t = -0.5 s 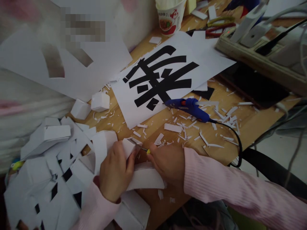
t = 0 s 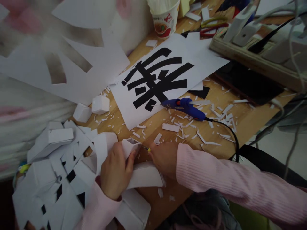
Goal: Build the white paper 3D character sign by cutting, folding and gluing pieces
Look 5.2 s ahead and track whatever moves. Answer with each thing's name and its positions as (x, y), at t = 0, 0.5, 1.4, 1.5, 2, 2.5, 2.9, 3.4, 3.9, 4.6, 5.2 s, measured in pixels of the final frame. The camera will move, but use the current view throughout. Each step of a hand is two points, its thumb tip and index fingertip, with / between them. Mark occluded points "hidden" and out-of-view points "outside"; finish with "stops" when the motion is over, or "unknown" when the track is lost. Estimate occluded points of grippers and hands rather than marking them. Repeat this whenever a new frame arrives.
white 3D paper 米 character: (120, 178) (120, 178) outside outside hidden hidden hidden hidden hidden hidden hidden
yellow utility knife: (151, 151) (154, 152) (158, 217) outside outside hidden hidden outside outside (191, 180) hidden
left hand: (131, 150)/(125, 147) (132, 150)/(126, 147) outside outside unknown

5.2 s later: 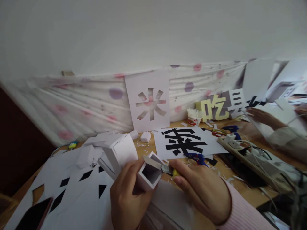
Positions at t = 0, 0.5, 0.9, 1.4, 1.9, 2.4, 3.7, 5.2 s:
white 3D paper 米 character: (141, 182) (145, 186) (141, 185) (138, 187) (132, 185) (137, 190) (138, 201) (129, 176)
yellow utility knife: (175, 172) (175, 175) (181, 170) (167, 177) (179, 177) (179, 185) (197, 165) (170, 191)
left hand: (151, 172)/(147, 164) (151, 177)/(147, 168) (146, 179)/(143, 167) (142, 180)/(142, 173) (138, 171)/(134, 163) (147, 178)/(141, 168) (150, 203)/(146, 181) (133, 173)/(132, 157)
right hand: (173, 174)/(167, 172) (171, 179)/(170, 172) (179, 172)/(173, 168) (163, 184)/(164, 178) (178, 179)/(170, 174) (178, 190)/(172, 182) (195, 164)/(187, 159) (164, 198)/(168, 191)

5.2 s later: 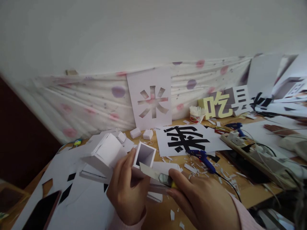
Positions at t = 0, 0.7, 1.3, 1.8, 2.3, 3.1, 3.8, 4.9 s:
white 3D paper 米 character: (133, 170) (133, 176) (139, 178) (140, 178) (141, 176) (142, 185) (137, 182) (140, 180)
yellow utility knife: (173, 183) (176, 183) (179, 173) (178, 171) (183, 167) (181, 186) (189, 155) (174, 169)
left hand: (136, 167)/(136, 152) (144, 165)/(136, 157) (148, 165)/(138, 159) (149, 167)/(139, 162) (150, 167)/(143, 160) (153, 190)/(150, 174) (147, 173)/(143, 160) (146, 170)/(142, 165)
right hand: (167, 190)/(171, 184) (170, 190)/(174, 186) (179, 177)/(174, 172) (175, 175)/(173, 167) (179, 168)/(175, 160) (177, 195)/(170, 181) (184, 155)/(181, 151) (169, 179)/(174, 174)

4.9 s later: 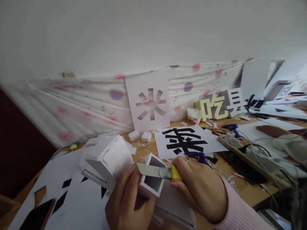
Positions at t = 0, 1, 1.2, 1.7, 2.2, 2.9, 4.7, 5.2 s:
white 3D paper 米 character: (140, 185) (142, 192) (143, 190) (146, 193) (132, 192) (146, 203) (162, 156) (157, 159)
yellow utility knife: (175, 172) (177, 173) (178, 170) (180, 168) (190, 153) (186, 184) (199, 129) (172, 118)
left hand: (146, 174)/(142, 169) (143, 181)/(144, 174) (147, 180)/(145, 172) (155, 183)/(150, 173) (143, 182)/(135, 175) (162, 203)/(159, 189) (137, 162)/(141, 158) unknown
right hand: (170, 183)/(174, 177) (171, 180)/(176, 176) (172, 176)/(177, 172) (176, 172)/(180, 170) (189, 149)/(192, 158) (180, 195)/(183, 183) (179, 130)/(180, 126) (157, 125)/(160, 122)

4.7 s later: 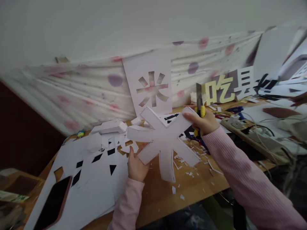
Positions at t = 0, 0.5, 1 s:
white 3D paper 米 character: (164, 138) (160, 141) (161, 146)
yellow utility knife: (202, 110) (174, 100) (174, 108)
right hand: (182, 113)/(182, 109) (159, 108)/(162, 105) (160, 115)/(163, 113)

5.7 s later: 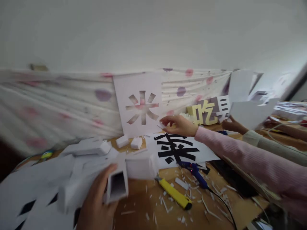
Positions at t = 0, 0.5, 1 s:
small flat white paper piece: (161, 126) (119, 167) (121, 170)
left hand: (121, 183)/(119, 166) (126, 170)/(99, 149) (130, 174)/(108, 148)
right hand: (163, 130)/(160, 124) (120, 179)/(114, 159) (116, 160)/(126, 156)

